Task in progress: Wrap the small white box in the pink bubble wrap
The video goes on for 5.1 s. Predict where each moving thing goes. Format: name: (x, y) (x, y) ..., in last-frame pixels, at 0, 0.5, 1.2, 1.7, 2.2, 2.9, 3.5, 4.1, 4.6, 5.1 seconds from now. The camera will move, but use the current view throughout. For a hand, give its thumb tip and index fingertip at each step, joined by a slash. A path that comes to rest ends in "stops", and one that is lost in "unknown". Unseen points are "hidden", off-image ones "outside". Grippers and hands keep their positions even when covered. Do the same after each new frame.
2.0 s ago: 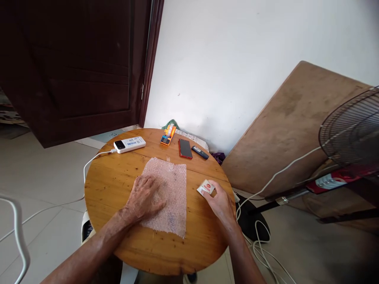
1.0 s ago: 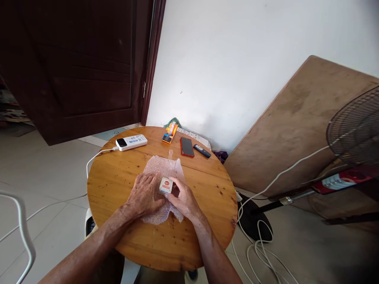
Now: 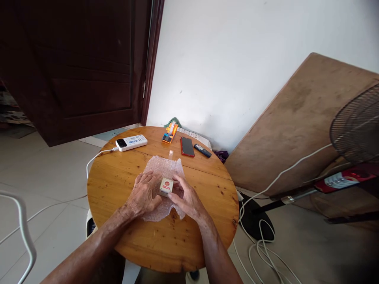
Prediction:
pink bubble wrap sheet: (163, 187) (163, 189) (164, 191) (165, 193) (164, 190) (167, 181) (167, 179) (167, 182) (168, 182) (165, 180)
left hand: (155, 196)/(162, 176) (160, 194)/(167, 177) (159, 193)/(166, 177) (157, 201)/(163, 193) (149, 210)/(153, 217) (162, 191)/(164, 183) (165, 183)/(163, 186) (161, 186)/(162, 189) (162, 184)/(163, 185) (161, 183)/(163, 184)
right hand: (170, 194)/(171, 175) (172, 200)/(174, 175) (176, 198)/(175, 177) (179, 193)/(175, 176) (179, 192)/(174, 184) (180, 185)/(180, 190) (180, 184)/(176, 186) (178, 185)/(178, 192) (179, 185)/(179, 192) (173, 189)/(168, 191)

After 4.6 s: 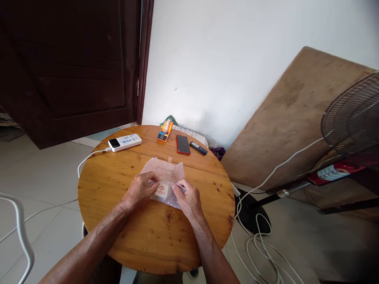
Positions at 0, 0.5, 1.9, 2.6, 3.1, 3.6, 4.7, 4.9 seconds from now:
pink bubble wrap sheet: (163, 181) (160, 179) (161, 180) (160, 179) (160, 179) (163, 178) (170, 177) (170, 177)
left hand: (157, 183)/(159, 185) (156, 183)/(159, 184) (146, 177)/(145, 172) (146, 184)/(136, 178) (141, 184)/(139, 182) (143, 182)/(137, 187) (155, 190)/(160, 190) (156, 190)/(161, 194)
right hand: (174, 184)/(175, 190) (168, 188)/(163, 190) (164, 191)/(161, 188) (163, 191)/(162, 189) (163, 192)/(162, 189) (163, 192)/(161, 189) (163, 193)/(163, 189) (164, 193)/(163, 185)

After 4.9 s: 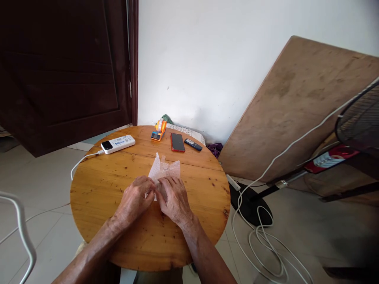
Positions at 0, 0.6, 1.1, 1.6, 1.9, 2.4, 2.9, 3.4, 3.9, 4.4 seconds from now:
left hand: (149, 188)/(154, 192) (149, 196)/(160, 192) (155, 195)/(160, 194) (153, 192)/(158, 192) stops
right hand: (157, 191)/(156, 183) (162, 193)/(158, 181) (160, 194)/(156, 186) (160, 194)/(155, 186) (161, 193)/(157, 186) (165, 187)/(161, 183) (170, 183)/(169, 174) (172, 183)/(173, 175) (173, 184)/(174, 182) (172, 184)/(172, 180)

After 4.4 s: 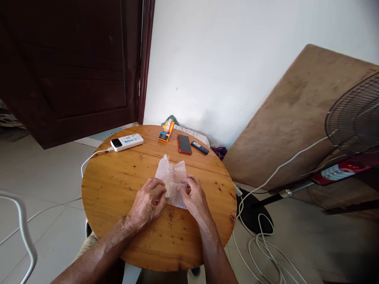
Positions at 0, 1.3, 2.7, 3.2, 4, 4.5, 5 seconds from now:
pink bubble wrap sheet: (172, 182) (170, 182) (171, 182) (169, 181) (166, 178) (166, 177) (164, 175)
right hand: (180, 187)/(180, 183) (176, 189)/(176, 193) (176, 183)/(176, 178) (173, 180)/(173, 174) (178, 192)/(177, 179) (175, 190)/(170, 183) (171, 198)/(165, 182)

